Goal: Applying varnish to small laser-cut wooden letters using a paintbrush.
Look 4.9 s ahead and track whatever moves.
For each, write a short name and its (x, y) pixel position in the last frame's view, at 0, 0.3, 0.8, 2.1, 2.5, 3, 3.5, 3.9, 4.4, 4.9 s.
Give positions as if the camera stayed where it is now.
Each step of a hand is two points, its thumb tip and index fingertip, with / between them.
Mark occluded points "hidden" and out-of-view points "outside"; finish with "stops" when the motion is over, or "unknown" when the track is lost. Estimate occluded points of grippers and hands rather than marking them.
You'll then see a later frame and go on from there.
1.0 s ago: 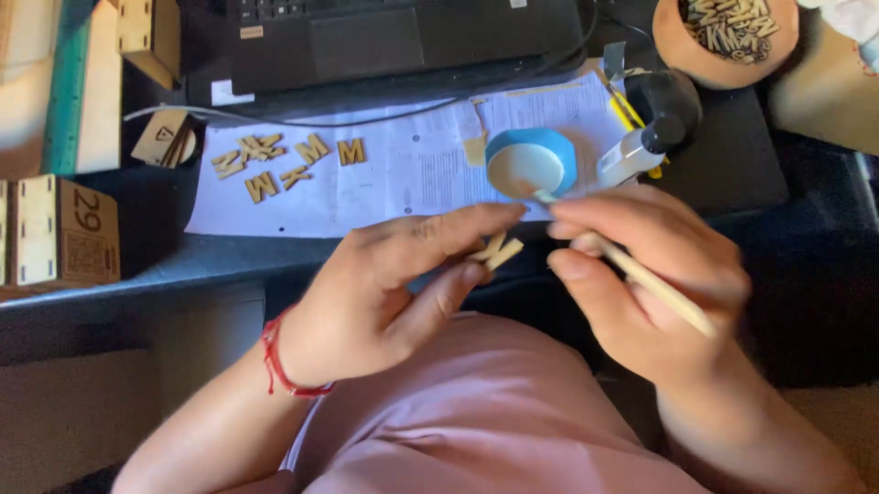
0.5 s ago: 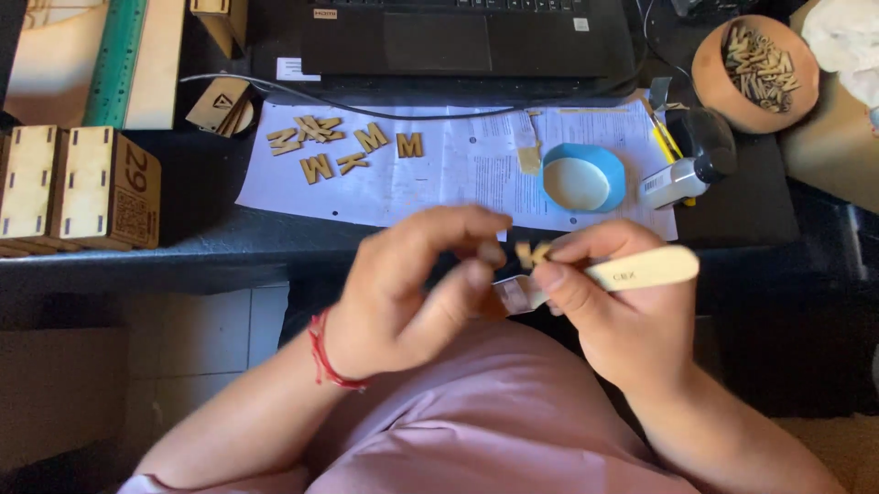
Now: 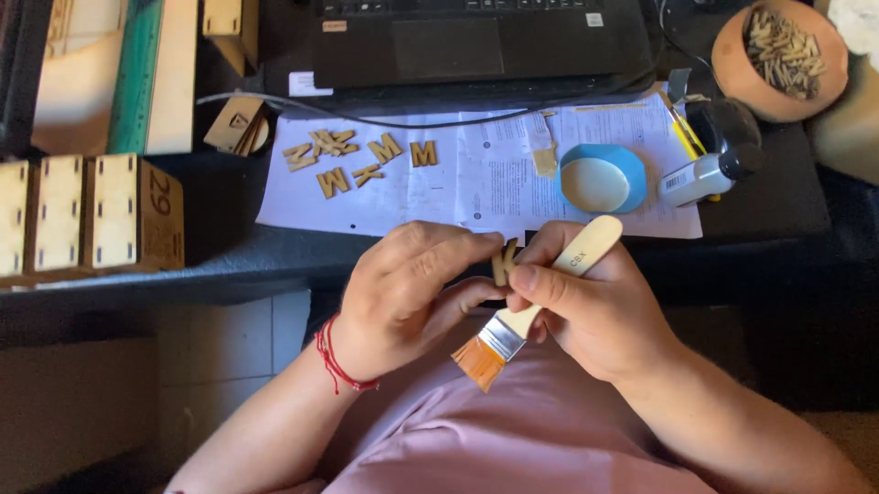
flat paintbrush with wooden handle: (538, 299) (551, 292) (666, 248) (691, 259) (688, 260) (684, 302) (688, 288) (689, 283) (637, 340) (661, 326)
left hand: (497, 292)/(487, 242) (509, 288)/(505, 236) (497, 275)/(504, 226) (504, 279)/(504, 219) (508, 284)/(505, 225) (508, 283)/(506, 224) (499, 285)/(499, 225) (493, 287)/(491, 225) (500, 288)/(501, 233) (499, 293)/(499, 235)
right hand: (520, 272)/(526, 282) (521, 274)/(528, 281) (630, 241)/(617, 246) (673, 266)/(679, 245) (656, 260)/(661, 249) (657, 306)/(663, 287) (656, 293)/(665, 271) (681, 290)/(691, 273) (612, 352)/(611, 334) (656, 354)/(646, 328)

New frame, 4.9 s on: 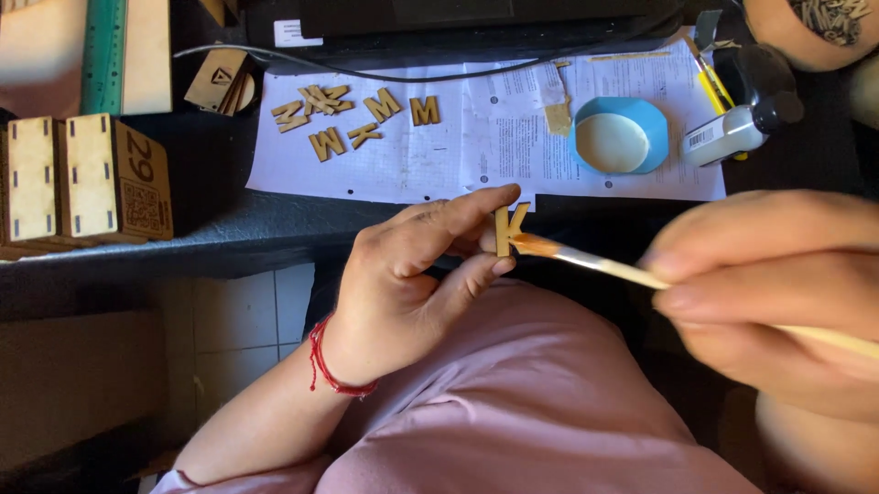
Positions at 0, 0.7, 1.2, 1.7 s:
flat paintbrush with wooden handle: (694, 295) (710, 291) (717, 273) (695, 280)
right hand: (686, 325)/(677, 297) (698, 313)/(685, 289) (709, 288)/(707, 262) (664, 273)/(663, 236)

